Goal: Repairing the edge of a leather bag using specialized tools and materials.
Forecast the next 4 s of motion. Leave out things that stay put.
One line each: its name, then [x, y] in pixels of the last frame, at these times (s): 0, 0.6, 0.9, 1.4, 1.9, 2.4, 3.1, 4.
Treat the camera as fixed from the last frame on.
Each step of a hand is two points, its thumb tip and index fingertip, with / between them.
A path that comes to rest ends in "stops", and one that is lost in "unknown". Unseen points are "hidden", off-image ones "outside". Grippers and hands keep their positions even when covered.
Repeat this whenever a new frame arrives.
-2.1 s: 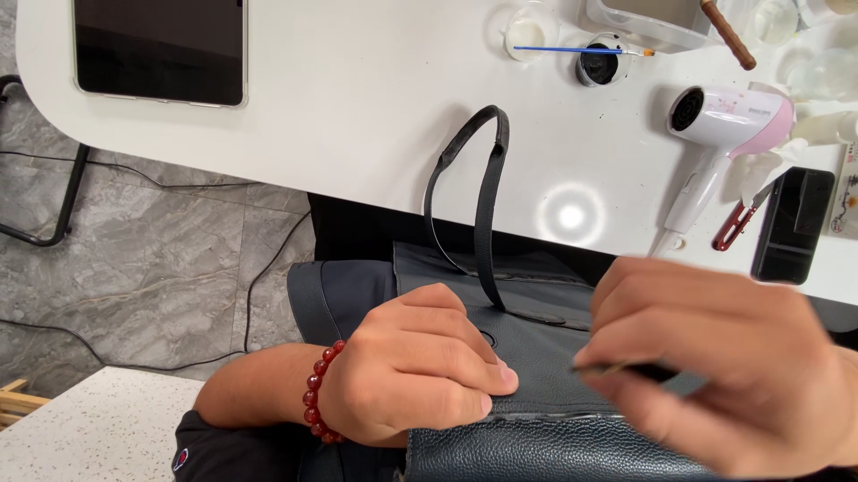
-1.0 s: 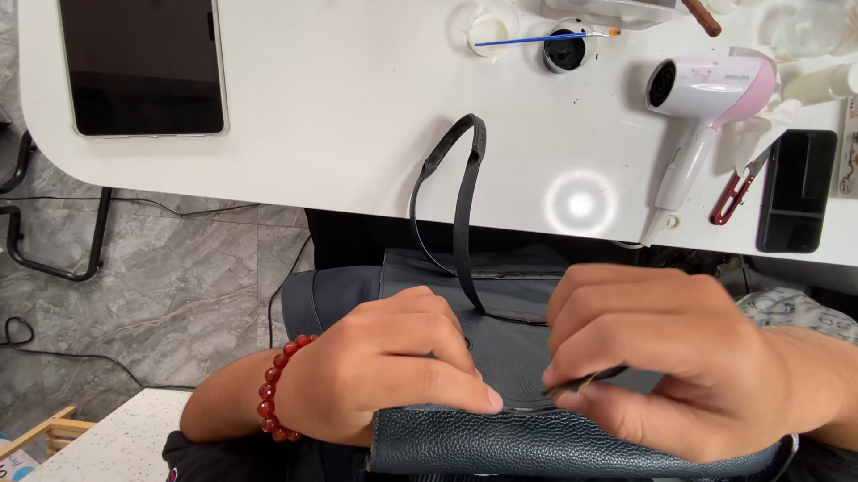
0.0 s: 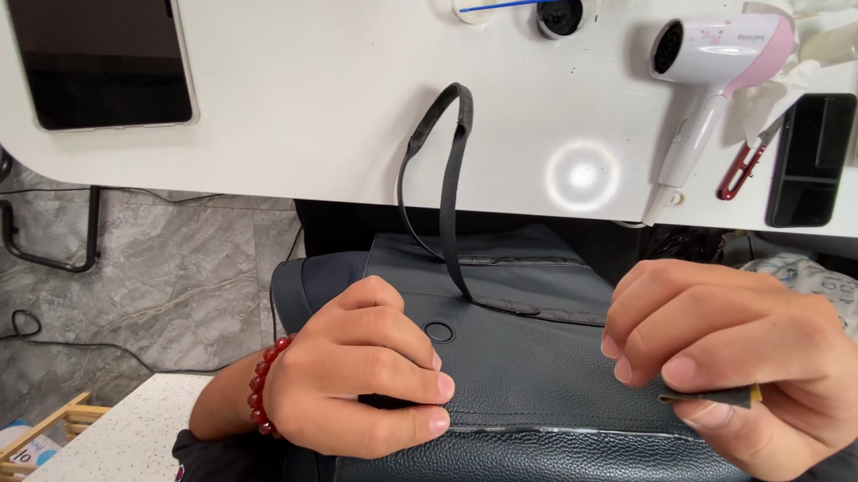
dark leather bag: [516, 372] [521, 373] [524, 370] [526, 372] [528, 374] [516, 383] [468, 383] [462, 380]
small folded piece of sandpaper: [711, 395] [682, 375] [665, 392] [660, 392] [704, 426] [672, 469] [508, 370] [501, 386]
left hand: [443, 421]/[437, 422] [449, 418]/[443, 375] [448, 408]/[443, 360] [451, 416]/[446, 364] [449, 416]/[441, 367] [435, 416]/[441, 388] [448, 425]/[443, 382] [448, 419]/[443, 377]
right hand: [694, 401]/[677, 365] [674, 379]/[659, 371] [664, 405]/[646, 396] [656, 401]/[645, 395] [709, 428]/[695, 418] [698, 476]/[648, 445] [501, 386]/[490, 378] [493, 395]/[477, 385]

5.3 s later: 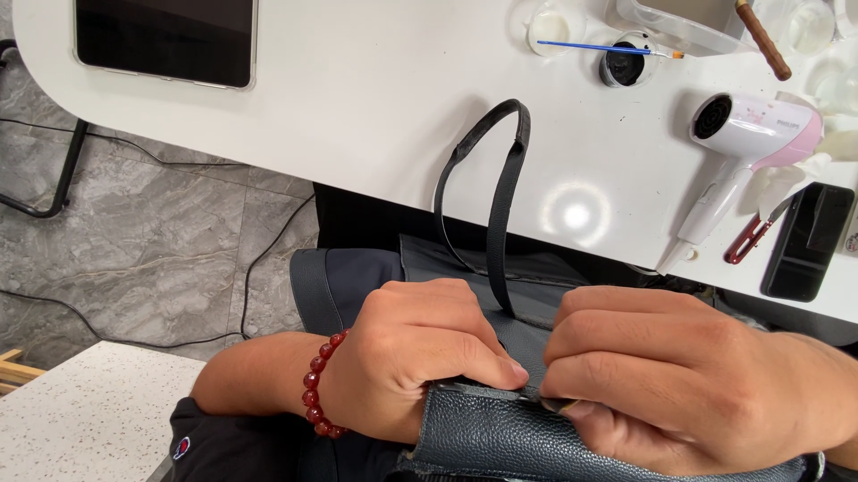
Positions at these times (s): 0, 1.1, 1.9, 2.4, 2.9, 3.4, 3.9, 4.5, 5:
dark leather bag: [534, 382] [545, 391] [517, 402] [499, 396] stops
small folded piece of sandpaper: [559, 403] hidden [540, 427] [500, 429] [490, 406] hidden hidden hidden hidden
left hand: [514, 418]/[512, 381] [513, 448]/[512, 406] [508, 437]/[502, 394] [495, 423]/[489, 389] [501, 411]/[488, 378] [501, 404]/[489, 375] [505, 403]/[488, 370] stops
right hand: [555, 419]/[549, 386] [644, 480]/[631, 450] [543, 429]/[531, 414] [512, 435]/[496, 408] [500, 423]/[479, 383] [539, 428]/[498, 379] [522, 408]/[481, 366] [526, 407]/[496, 371] [514, 413]/[493, 376]

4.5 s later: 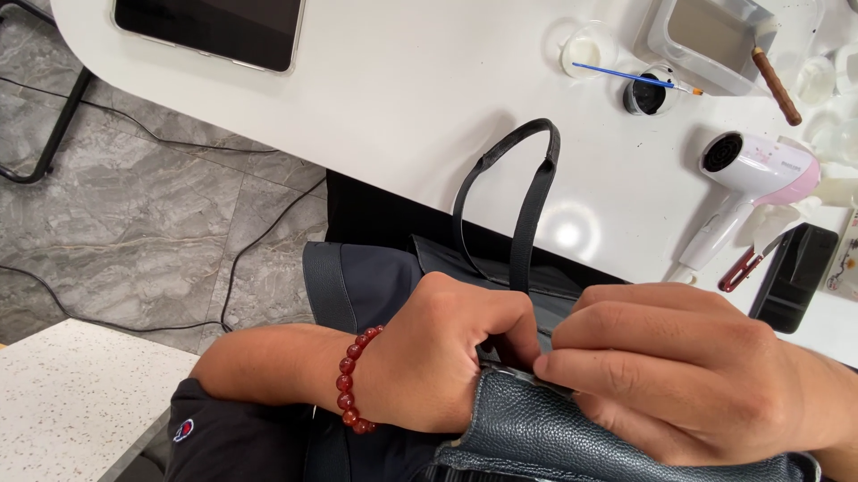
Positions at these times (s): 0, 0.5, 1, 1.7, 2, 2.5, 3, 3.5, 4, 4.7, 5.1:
dark leather bag: [536, 386] [534, 384] [532, 393] [535, 402] [543, 384] [532, 375] [525, 374] stops
small folded piece of sandpaper: hidden hidden [544, 399] [553, 393] [557, 391] [562, 387] [573, 398] [577, 411] [573, 411] [544, 410] [542, 418]
left hand: [548, 397]/[523, 359] [550, 395]/[527, 363] [548, 405]/[522, 371] [547, 402]/[523, 376] [470, 401]/[509, 390] [480, 418]/[485, 390] [499, 404]/[484, 391] [504, 400]/[481, 389] [495, 397]/[479, 388] [502, 415]/[489, 393] [505, 413]/[493, 393]
right hand: [573, 394]/[550, 357] [564, 398]/[547, 361] [549, 410]/[537, 368] [548, 414]/[536, 370] [583, 412]/[557, 366] [563, 410]/[542, 382] [550, 415]/[552, 396] [549, 405]/[554, 391] [549, 409]/[552, 393] [544, 411]/[544, 399] [551, 406]/[555, 400]

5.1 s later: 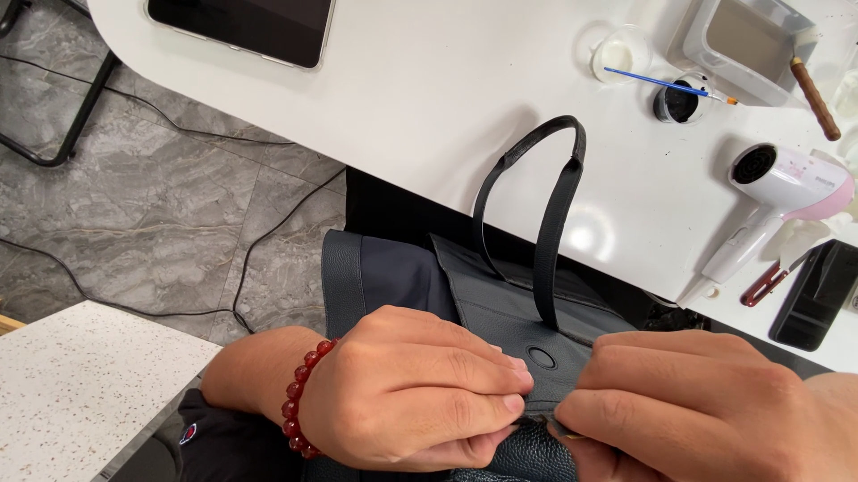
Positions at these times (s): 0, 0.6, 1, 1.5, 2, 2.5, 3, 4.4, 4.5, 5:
small folded piece of sandpaper: [562, 428] [566, 421] [560, 420] [563, 415] [570, 411] [576, 406] hidden hidden hidden hidden
left hand: [525, 421]/[514, 400] [522, 403]/[510, 392] [526, 403]/[515, 391] [523, 404]/[511, 391] [517, 406]/[508, 392] [518, 403]/[507, 392] [514, 396]/[507, 381] stops
right hand: [571, 416]/[576, 411] [580, 402]/[584, 399] [575, 411]/[584, 408] [577, 428]/[568, 401] [597, 451]/[580, 413] [604, 430]/[567, 386] [622, 451]/[571, 389] [621, 440]/[578, 389] [611, 436]/[566, 387] [626, 448]/[575, 395]

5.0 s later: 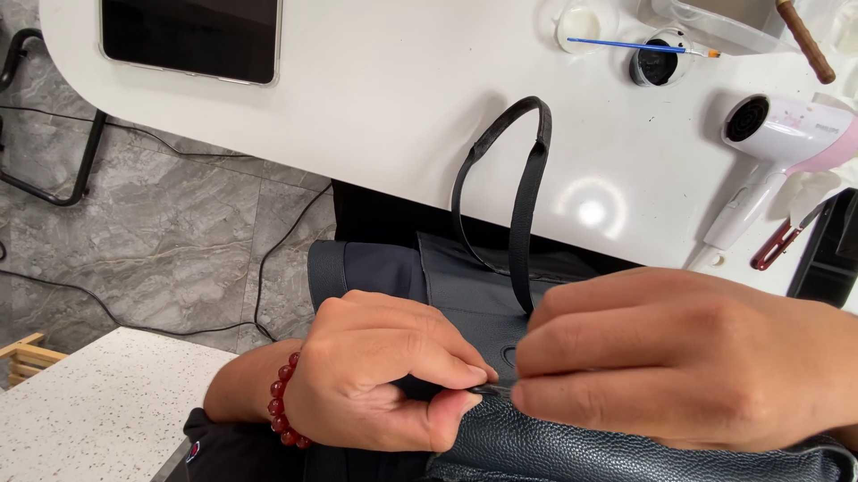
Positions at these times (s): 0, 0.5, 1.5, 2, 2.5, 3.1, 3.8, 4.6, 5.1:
dark leather bag: [507, 378] [519, 376] [500, 384] [506, 378] [517, 378] [518, 375] [510, 375] [538, 374] [547, 364]
small folded piece of sandpaper: hidden hidden hidden hidden hidden hidden hidden [590, 359] [540, 291]
left hand: [478, 390]/[466, 373] [474, 386]/[462, 369] [483, 390]/[465, 371] [477, 388]/[465, 374] [480, 388]/[466, 378] [475, 383]/[465, 375] [489, 398]/[473, 388] [474, 422]/[461, 405] [500, 411]/[507, 398]
right hand: [582, 439]/[528, 388] [608, 447]/[544, 386] [562, 446]/[518, 392] [586, 444]/[534, 384] [608, 452]/[554, 392] [594, 410]/[555, 365] [574, 429]/[523, 389] [607, 357]/[585, 342] [548, 293]/[533, 289]

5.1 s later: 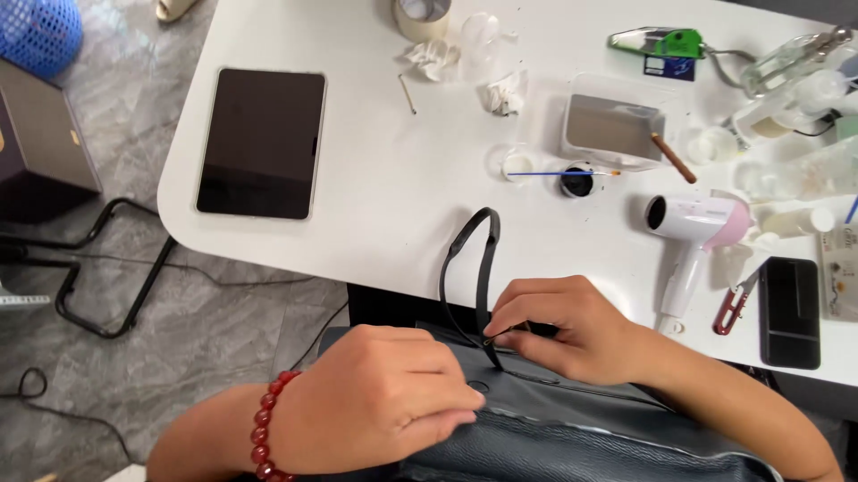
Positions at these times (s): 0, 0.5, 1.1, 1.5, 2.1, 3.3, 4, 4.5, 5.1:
dark leather bag: [523, 408] [524, 388] [514, 377] [518, 374] [507, 378] [556, 362] [553, 391] stops
small folded piece of sandpaper: [503, 336] [486, 323] [497, 295] [496, 304] [508, 339] [550, 311] [548, 333] [554, 356] [548, 350]
black tablet: [261, 143] [261, 143] [261, 143] [261, 143] [261, 143] [261, 143] [257, 124] [261, 134] outside
left hand: [464, 422]/[467, 408] [435, 350]/[428, 340] [440, 360]/[462, 350] [432, 351]/[444, 333] [309, 204]/[301, 200] [434, 346]/[435, 325] [243, 143]/[171, 121] [229, 143]/[206, 150] outside
right hand: [510, 338]/[496, 334] [494, 328]/[482, 325] [500, 302]/[489, 297] [495, 308]/[483, 303] [518, 338]/[501, 331] [559, 316]/[547, 306] [544, 340]/[538, 341] [548, 362]/[546, 361] [538, 362]/[534, 361]

